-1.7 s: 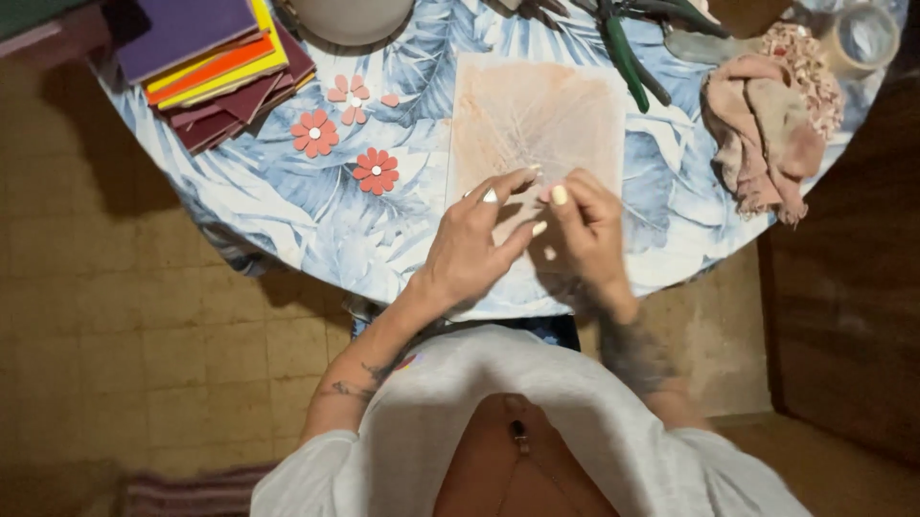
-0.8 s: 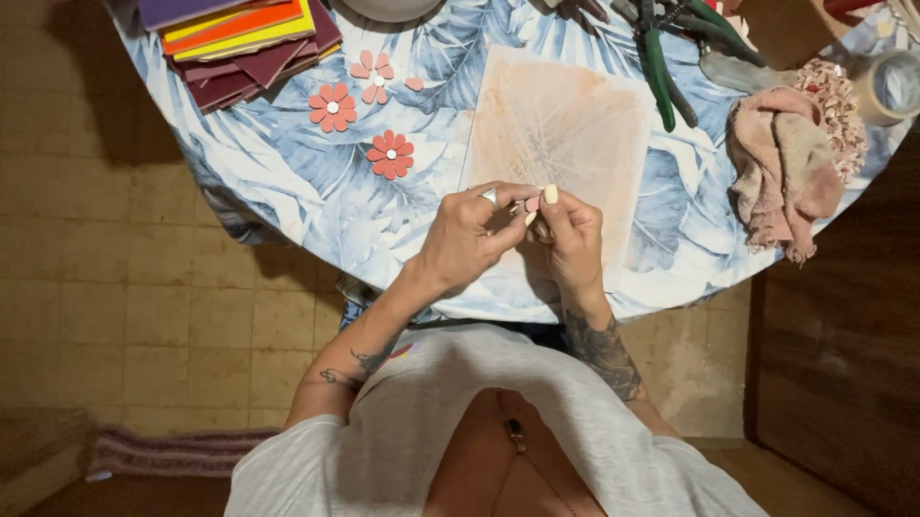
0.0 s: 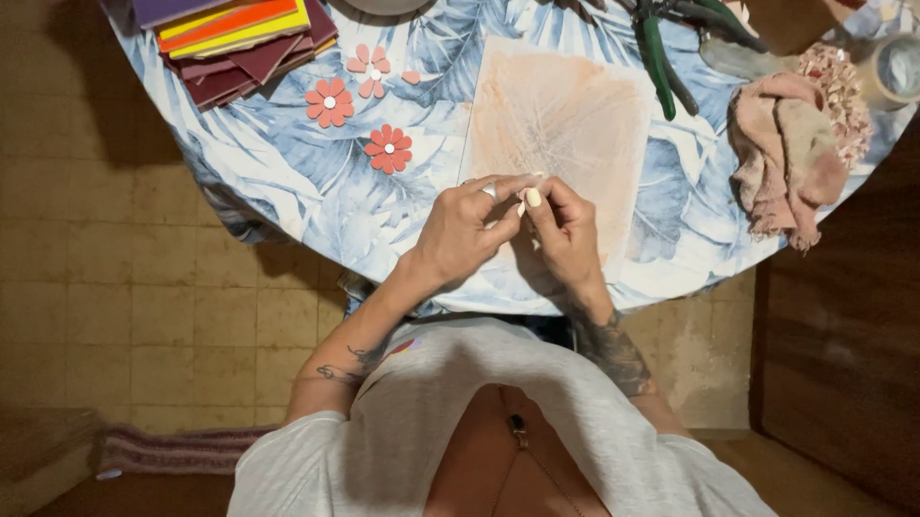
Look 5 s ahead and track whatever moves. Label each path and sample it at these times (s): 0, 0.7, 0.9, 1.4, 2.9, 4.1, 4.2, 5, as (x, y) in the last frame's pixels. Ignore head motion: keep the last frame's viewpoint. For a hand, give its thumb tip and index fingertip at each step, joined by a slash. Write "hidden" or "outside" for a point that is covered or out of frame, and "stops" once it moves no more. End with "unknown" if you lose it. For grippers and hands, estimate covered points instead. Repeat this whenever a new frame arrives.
small pink petal-shaped tile: (525, 198) hidden hidden hidden (534, 168) hidden hidden (551, 186)
left hand: (519, 206)/(537, 180) (484, 304)/(495, 248) (484, 303)/(494, 247) (485, 310)/(495, 249) (530, 172)/(540, 158) (489, 264)/(496, 223) (489, 270)/(498, 225) (505, 225)/(510, 174)
right hand: (528, 190)/(520, 207) (494, 110)/(501, 120) (498, 195)/(514, 194) (480, 153)/(501, 157) (546, 159)/(526, 176) (498, 113)/(515, 136) (495, 99)/(503, 118) (555, 180)/(556, 186)

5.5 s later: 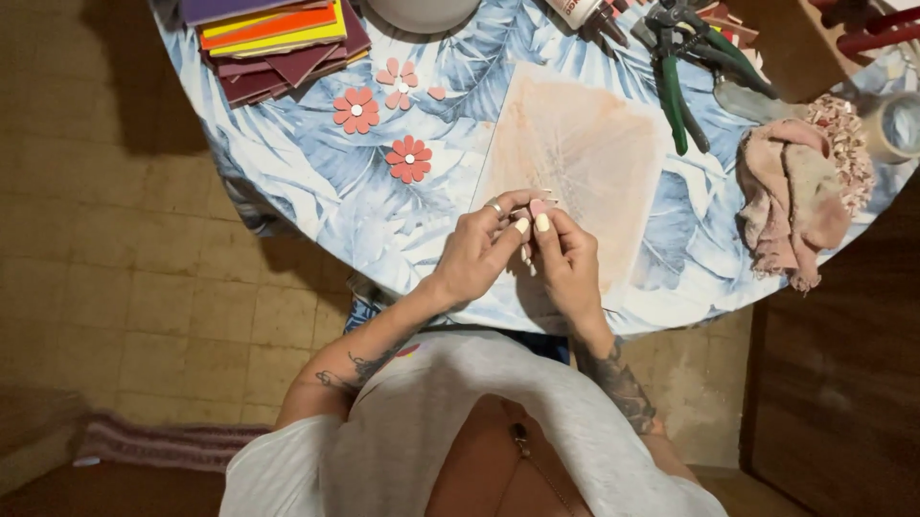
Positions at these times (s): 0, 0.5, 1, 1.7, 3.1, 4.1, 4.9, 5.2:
small pink petal-shaped tile: (538, 208) (524, 215) (540, 219) (561, 225) hidden (558, 219) (536, 216) (535, 217)
left hand: (520, 223)/(541, 195) (513, 222)/(533, 203) (498, 285)/(508, 242) (509, 244)/(522, 206) (492, 304)/(503, 263) (508, 254)/(525, 215) (525, 211)/(546, 196) (523, 210)/(545, 196)
right hand: (539, 214)/(519, 230) (526, 217)/(513, 235) (512, 138)/(526, 149) (561, 230)/(562, 247) (567, 277)/(575, 273) (566, 227)/(567, 234) (545, 240)/(527, 229) (544, 238)/(526, 228)

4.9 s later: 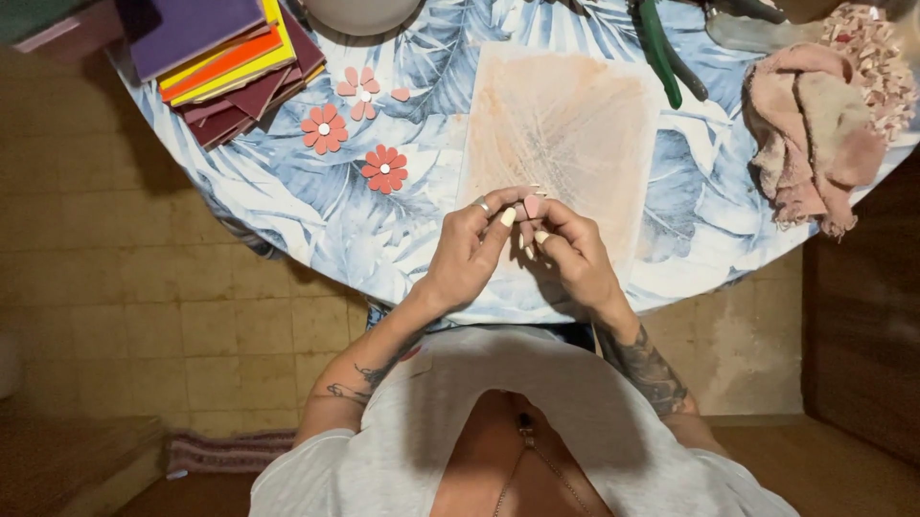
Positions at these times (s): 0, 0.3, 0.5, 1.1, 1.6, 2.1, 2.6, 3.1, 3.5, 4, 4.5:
small pink petal-shaped tile: (530, 207) (528, 210) (515, 209) (435, 146) (384, 107) (379, 103) stops
small pink petal-shaped tile: (400, 93) (400, 93) (400, 93) (400, 93) hidden hidden hidden hidden (391, 88) (430, 113) (524, 192)
left hand: (507, 215)/(528, 194) (504, 214)/(527, 195) (500, 221)/(511, 197) (352, 220)/(373, 196) (352, 215)/(365, 194) (349, 213)/(363, 191) (344, 211)/(355, 190) (340, 213)/(351, 191) (343, 213)/(356, 192) (399, 204)/(378, 170) (507, 220)/(497, 213)
right hand: (538, 236)/(518, 227) (534, 237)/(514, 230) (516, 209)/(510, 236) (386, 117)/(378, 102) (387, 107)/(391, 85) (375, 109)/(383, 95) (371, 107)/(379, 92) (373, 105)/(374, 84) (382, 97)/(384, 72) (418, 128)/(417, 105) (518, 216)/(523, 183)

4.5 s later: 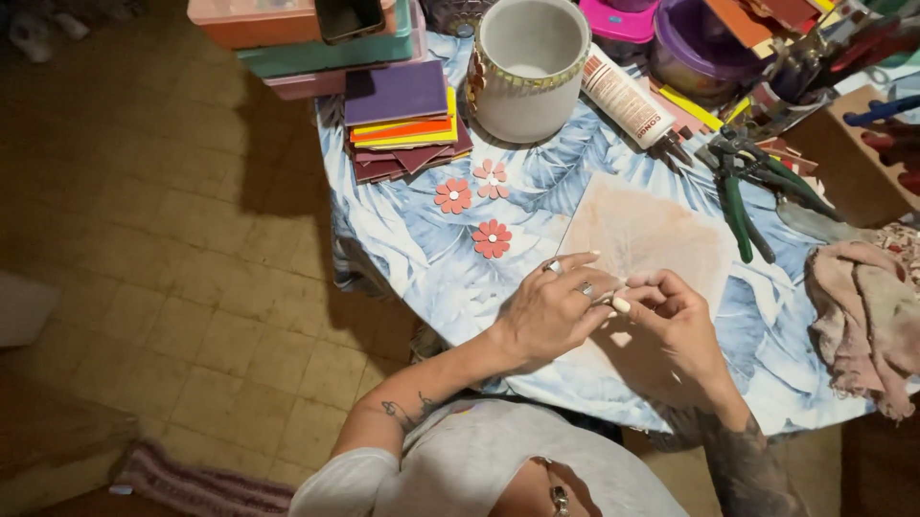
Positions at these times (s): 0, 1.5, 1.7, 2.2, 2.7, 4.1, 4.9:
left hand: (612, 307)/(603, 299) (584, 396)/(598, 332) (582, 400)/(598, 334) (587, 405)/(603, 335) (586, 405)/(602, 335) (582, 408)/(610, 334) (585, 408)/(612, 334)
right hand: (617, 307)/(626, 283) (634, 327)/(650, 331) (647, 342)/(654, 344) (644, 348)/(653, 348) (598, 257)/(607, 260) (603, 248)/(609, 251) (635, 304)/(640, 305)

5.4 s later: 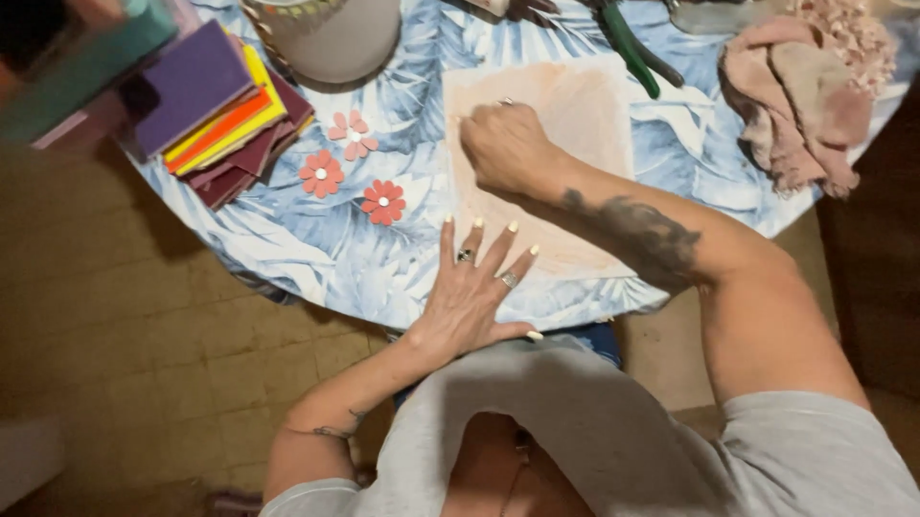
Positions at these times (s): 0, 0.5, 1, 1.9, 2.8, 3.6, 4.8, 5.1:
left hand: (535, 336)/(533, 251) (539, 326)/(530, 245) (534, 340)/(532, 255) (551, 261)/(552, 247) (553, 268)/(547, 247) (542, 303)/(536, 249) (547, 334)/(536, 254) (551, 334)/(536, 255)
right hand: (468, 144)/(472, 141) (546, 218)/(555, 213) (633, 250)/(632, 246) (578, 244)/(588, 268) (556, 251)/(570, 272) (481, 149)/(490, 149) (573, 248)/(583, 250) (472, 137)/(477, 134)

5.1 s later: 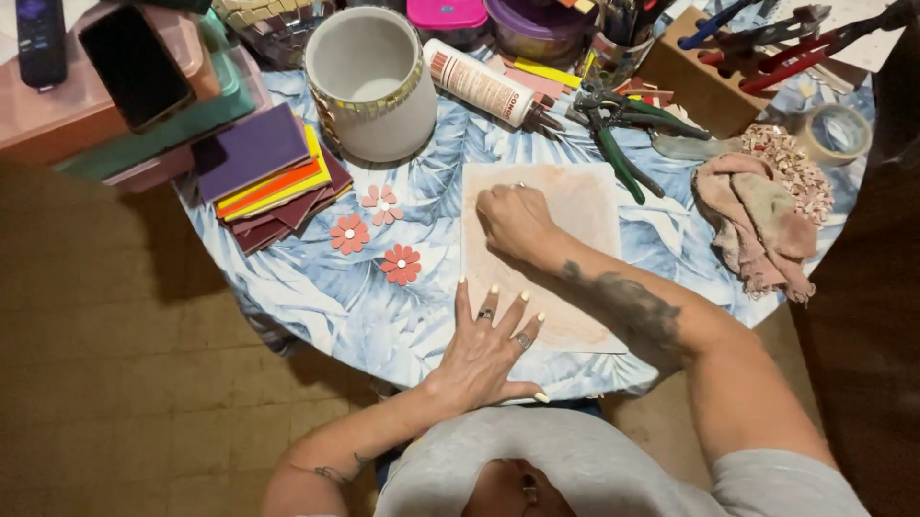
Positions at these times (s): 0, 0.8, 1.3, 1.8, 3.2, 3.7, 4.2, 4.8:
small pink petal-shaped tile: hidden hidden hidden hidden (559, 282) (550, 284) (538, 284) hidden
left hand: (548, 395)/(539, 320) (548, 395)/(539, 320) (544, 394)/(535, 319) (544, 398)/(535, 315) (544, 309)/(547, 269) (548, 304)/(551, 271) (538, 307)/(532, 276) (527, 366)/(514, 318)
right hand: (488, 215)/(492, 214) (491, 215)/(495, 216) (508, 248)/(516, 248) (579, 319)/(582, 324) (566, 275)/(563, 297) (554, 275)/(554, 302) (540, 293)/(548, 297) (490, 278)/(504, 274)

